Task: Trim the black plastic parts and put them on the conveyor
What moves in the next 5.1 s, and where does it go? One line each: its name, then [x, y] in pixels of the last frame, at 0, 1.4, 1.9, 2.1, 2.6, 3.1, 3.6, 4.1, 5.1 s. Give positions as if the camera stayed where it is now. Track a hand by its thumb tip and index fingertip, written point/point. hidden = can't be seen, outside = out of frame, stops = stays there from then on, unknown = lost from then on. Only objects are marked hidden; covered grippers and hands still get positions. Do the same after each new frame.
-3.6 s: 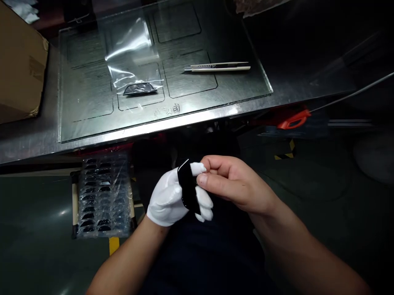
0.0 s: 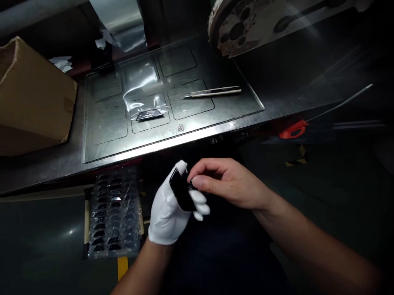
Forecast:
glossy black plastic part: [182, 190] hidden hidden hidden [148, 191] [162, 200] [164, 202] [166, 199] [175, 203]
silver utility knife: [213, 93] [213, 93] [213, 93] [213, 93] [179, 163] [175, 189] [177, 195] [180, 205] [180, 182]

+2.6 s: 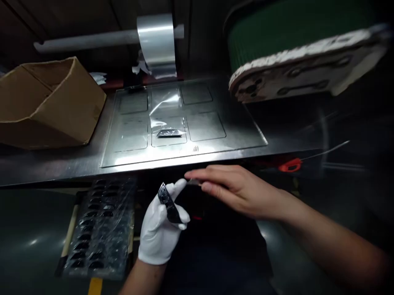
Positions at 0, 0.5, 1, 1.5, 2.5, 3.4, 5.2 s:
glossy black plastic part: [169, 204] [180, 214] [182, 217] [183, 214] [190, 218] [186, 212] [179, 206]
silver utility knife: [196, 182] [188, 206] [190, 212] [192, 222] [194, 199] [196, 203] [195, 207]
left hand: [164, 203]/[172, 187] [175, 214]/[184, 195] [177, 215]/[189, 198] [179, 213]/[190, 198] [190, 217]/[196, 201] [186, 211]/[192, 194] [181, 205]/[187, 199]
right hand: [204, 178]/[188, 169] [195, 211]/[184, 209] [198, 216]/[187, 213] [201, 224]/[187, 216] [208, 201]/[194, 194] [206, 208]/[195, 202] [197, 212]/[194, 208]

